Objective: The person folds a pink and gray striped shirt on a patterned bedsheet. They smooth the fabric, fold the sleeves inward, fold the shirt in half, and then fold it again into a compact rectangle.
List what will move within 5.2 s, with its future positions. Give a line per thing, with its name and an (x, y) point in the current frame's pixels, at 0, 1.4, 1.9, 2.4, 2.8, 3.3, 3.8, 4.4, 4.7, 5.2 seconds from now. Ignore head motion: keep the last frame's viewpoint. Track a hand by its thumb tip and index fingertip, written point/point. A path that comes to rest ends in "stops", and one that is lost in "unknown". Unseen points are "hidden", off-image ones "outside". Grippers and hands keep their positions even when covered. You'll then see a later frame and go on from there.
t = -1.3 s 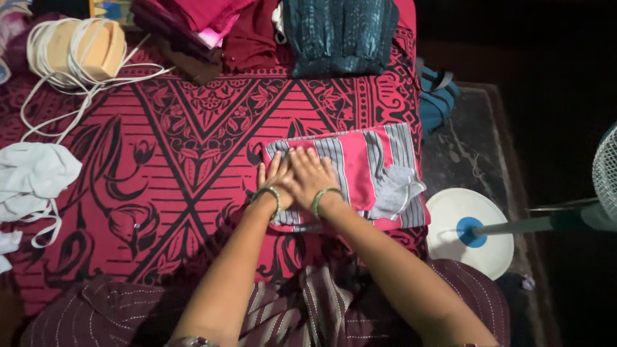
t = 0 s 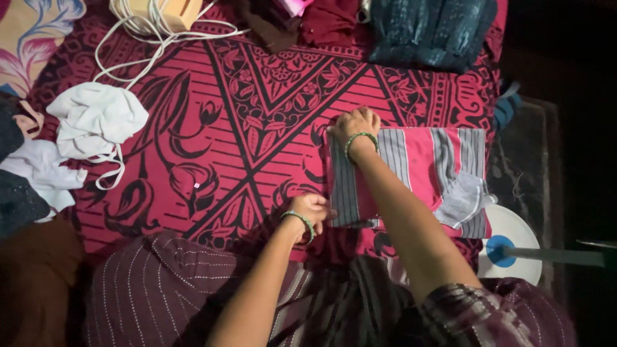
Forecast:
pink and gray striped shirt: (407, 180) (398, 173) (399, 174) (394, 168) (330, 150) (247, 137) (290, 167) stops
left hand: (335, 214)/(329, 205) (334, 192)/(329, 200) (334, 194)/(328, 200) (348, 189)/(336, 158) (302, 127)/(307, 72) (349, 146)/(336, 143) (366, 202)/(361, 177) (350, 211)/(346, 195) (304, 172)/(279, 147) (310, 182)/(305, 151)
right hand: (327, 129)/(340, 121) (391, 160)/(414, 133) (411, 167)/(423, 143) (448, 192)/(456, 182) (458, 191)/(461, 175) (466, 202)/(468, 181) (422, 191)/(421, 171) (347, 207)/(360, 167) (341, 219)/(362, 167) (342, 219)/(351, 166)

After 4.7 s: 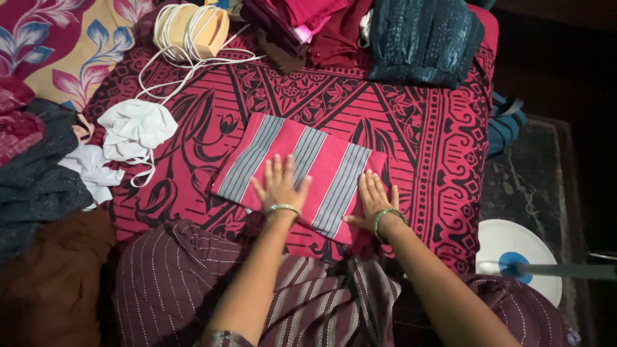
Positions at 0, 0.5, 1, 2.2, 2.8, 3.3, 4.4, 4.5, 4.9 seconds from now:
left hand: (309, 178)/(288, 155) (314, 186)/(310, 158) (283, 155)/(276, 132) (292, 147)/(282, 119) (254, 129)/(236, 112) (304, 170)/(299, 145) (373, 222)/(372, 194) (375, 211)/(384, 189) (383, 186)/(355, 172)
right hand: (344, 222)/(363, 174) (345, 222)/(354, 174) (342, 225)/(354, 173) (342, 227)/(354, 173) (342, 227)/(356, 172) (343, 229)/(355, 174) (387, 191)/(398, 166) (404, 202)/(411, 175) (448, 200)/(457, 174)

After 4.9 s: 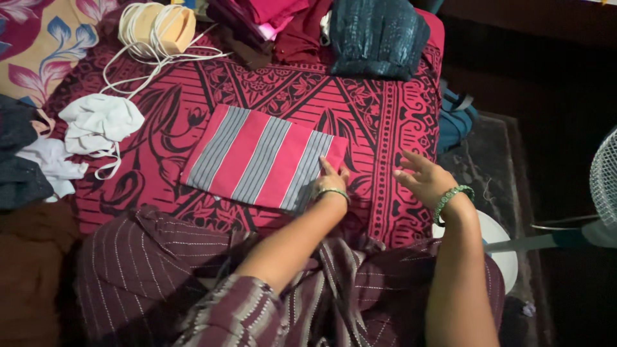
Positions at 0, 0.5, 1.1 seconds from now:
pink and gray striped shirt: (265, 160) (392, 126) (308, 169)
left hand: (347, 173)/(321, 160) (392, 133)/(397, 89) (246, 171)/(247, 132)
right hand: (397, 173)/(405, 151) (435, 165)/(441, 150) (431, 171)/(443, 156)

